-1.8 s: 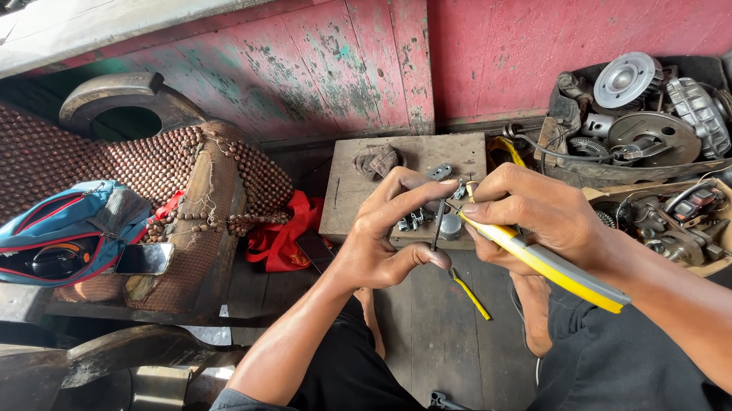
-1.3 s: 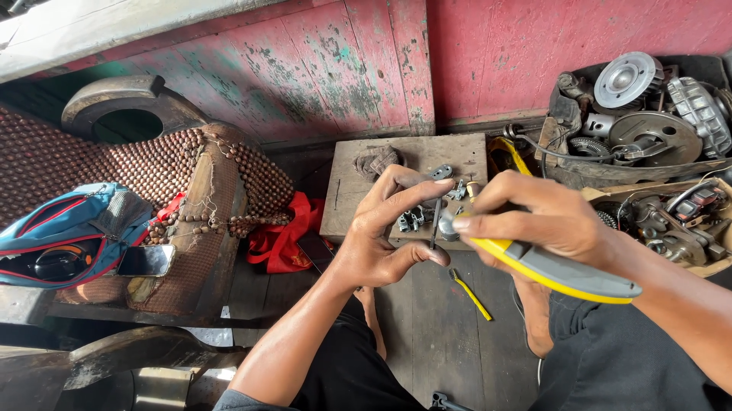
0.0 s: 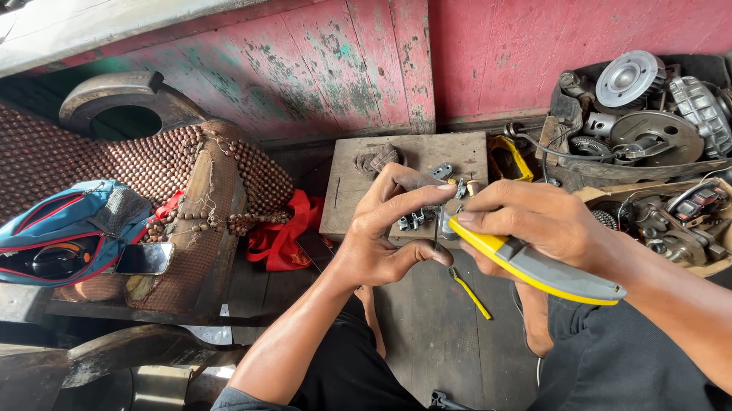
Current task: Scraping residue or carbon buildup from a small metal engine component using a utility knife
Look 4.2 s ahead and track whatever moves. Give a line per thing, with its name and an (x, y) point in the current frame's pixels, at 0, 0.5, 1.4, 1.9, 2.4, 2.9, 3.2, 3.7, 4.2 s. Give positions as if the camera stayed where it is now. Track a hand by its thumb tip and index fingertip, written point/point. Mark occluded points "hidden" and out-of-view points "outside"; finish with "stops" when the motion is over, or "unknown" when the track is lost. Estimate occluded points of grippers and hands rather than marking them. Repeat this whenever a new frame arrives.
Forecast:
yellow and gray utility knife: (531, 266) (528, 271) (556, 247) (584, 233) (560, 242) (560, 234) (545, 239) (539, 243) (571, 242)
thin dark metal ring: (437, 227) (438, 227) (436, 222) (436, 218) (431, 216) (429, 210) (438, 210) (435, 214) (427, 210)
left hand: (447, 262)/(447, 188) (447, 261)/(447, 189) (445, 256)/(445, 191) (440, 251)/(434, 187) (442, 239)/(434, 186) (439, 244)/(432, 170) (443, 251)/(417, 152) (434, 254)/(411, 153) (424, 251)/(399, 150)
right hand: (479, 249)/(460, 227) (488, 250)/(458, 236) (474, 222)/(469, 212) (503, 218)/(500, 198) (477, 216)/(486, 200) (476, 205)/(480, 198) (467, 224)/(470, 204) (462, 216)/(464, 204) (476, 234)/(477, 213)

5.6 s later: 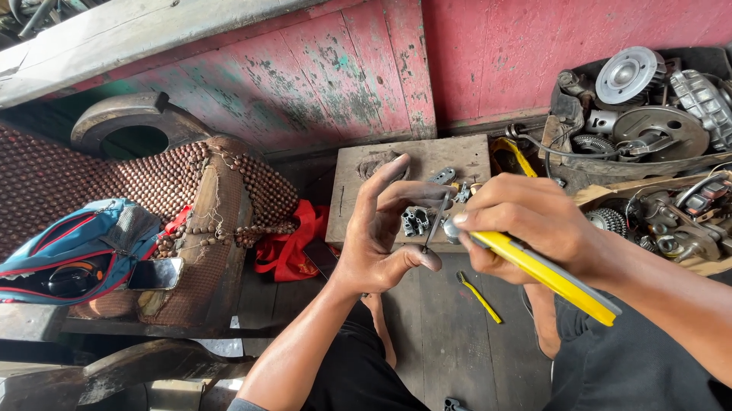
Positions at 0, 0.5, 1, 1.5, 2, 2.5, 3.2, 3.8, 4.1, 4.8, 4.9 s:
yellow and gray utility knife: (538, 267) (547, 261) (522, 281) (522, 281) (521, 285) (519, 292) (520, 285) (523, 289) (520, 291) (524, 286) (521, 292)
left hand: (432, 267)/(402, 159) (421, 260)/(390, 152) (425, 264)/(390, 152) (432, 261)/(386, 157) (429, 265)/(386, 163) (431, 268)/(385, 166) (429, 266)/(383, 163) (431, 272)/(378, 163) (431, 272)/(375, 167) stops
right hand: (459, 230)/(461, 222) (474, 228)/(475, 215) (453, 260)/(439, 244) (455, 276)/(436, 240) (460, 293)/(441, 243) (499, 336)/(441, 246) (498, 327)/(443, 240) (453, 276)/(439, 242) (452, 270)/(439, 248) (457, 276)/(441, 242) (453, 279)/(438, 246)

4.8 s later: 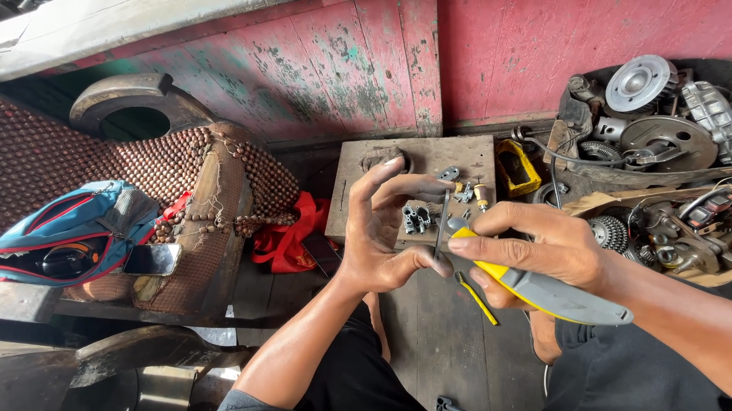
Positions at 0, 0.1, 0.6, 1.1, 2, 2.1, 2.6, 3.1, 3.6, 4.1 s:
right hand: (468, 276)/(455, 241) (462, 279)/(452, 245) (461, 282)/(453, 249) (462, 280)/(454, 251) (476, 287)/(457, 242) (464, 279)/(454, 256) (465, 287)/(456, 247) (466, 262)/(459, 243) (473, 282)/(454, 249) (479, 278)/(457, 248)

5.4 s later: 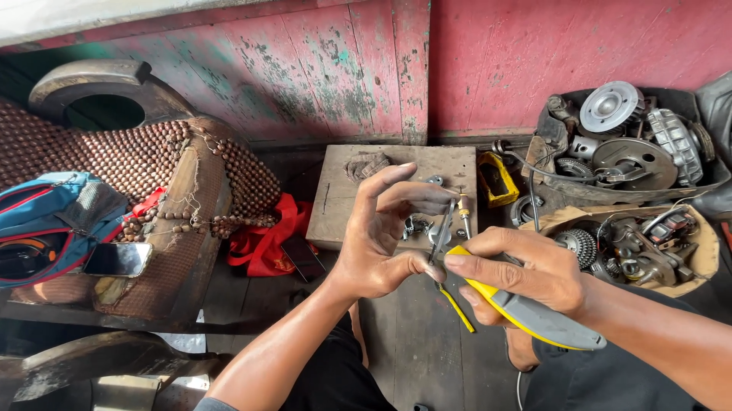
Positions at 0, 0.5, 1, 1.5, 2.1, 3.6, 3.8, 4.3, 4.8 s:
yellow and gray utility knife: (520, 309) (518, 309) (523, 309) (527, 304) (529, 309) (528, 304) (525, 307) (525, 310) (536, 312)
left hand: (441, 274)/(409, 170) (438, 274)/(408, 169) (443, 272)/(416, 167) (451, 271)/(420, 167) (445, 277)/(423, 169) (445, 278)/(423, 167) (448, 279)/(424, 168) (449, 283)/(424, 173) (455, 288)/(438, 171)
right hand: (462, 280)/(455, 256) (462, 273)/(454, 256) (467, 281)/(454, 257) (473, 278)/(460, 253) (471, 280)/(458, 260) (475, 279)/(462, 253) (473, 280)/(460, 258) (469, 279)/(456, 263) (480, 282)/(465, 262)

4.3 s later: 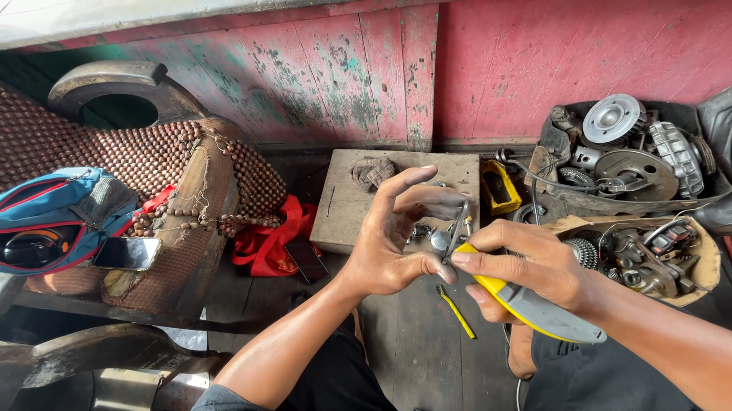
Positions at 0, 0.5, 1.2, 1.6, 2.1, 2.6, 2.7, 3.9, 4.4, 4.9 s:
yellow and gray utility knife: (524, 304) (535, 305) (545, 282) (565, 263) (574, 243) (575, 241) (575, 238) (551, 213) (556, 224) (557, 242)
thin dark metal ring: (455, 232) (457, 229) (450, 213) (451, 212) (449, 214) (448, 213) (449, 212) (451, 224) stops
left hand: (451, 276)/(429, 171) (457, 282)/(443, 169) (451, 247)/(452, 169) (449, 243)/(459, 179) (453, 251)/(456, 179) (453, 250)/(454, 177) (453, 250)/(452, 174) (457, 271)/(456, 190) (453, 272)/(455, 194) (451, 273)/(462, 198)
right hand: (471, 275)/(458, 257) (481, 277)/(467, 256) (484, 254)/(479, 237) (493, 233)/(488, 219) (494, 227)/(493, 209) (496, 222)/(493, 202) (495, 221)/(493, 201) (469, 211)/(477, 198) (470, 217)/(485, 203) (471, 225)/(485, 214)

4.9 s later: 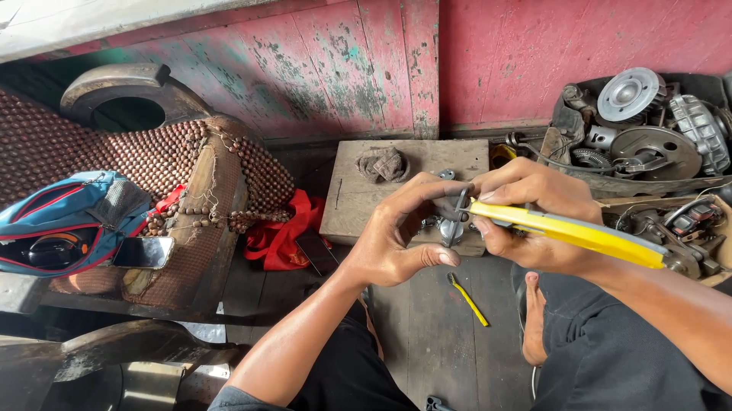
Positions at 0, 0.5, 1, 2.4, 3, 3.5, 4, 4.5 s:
yellow and gray utility knife: (565, 229) (565, 233) (567, 228) (576, 232) (561, 234) (563, 238) (558, 249) (555, 250)
left hand: (454, 264)/(465, 187) (452, 264)/(464, 190) (450, 267)/(470, 191) (455, 264)/(473, 191) (428, 244)/(459, 191) (425, 245)/(458, 193) (427, 251)/(461, 195) (432, 257)/(461, 196)
right hand: (476, 215)/(489, 203) (475, 219)/(488, 205) (478, 217)/(488, 204) (482, 219)/(494, 203) (473, 223)/(485, 201) (476, 220)/(484, 205) (474, 225)/(481, 215) (469, 229)/(479, 217)

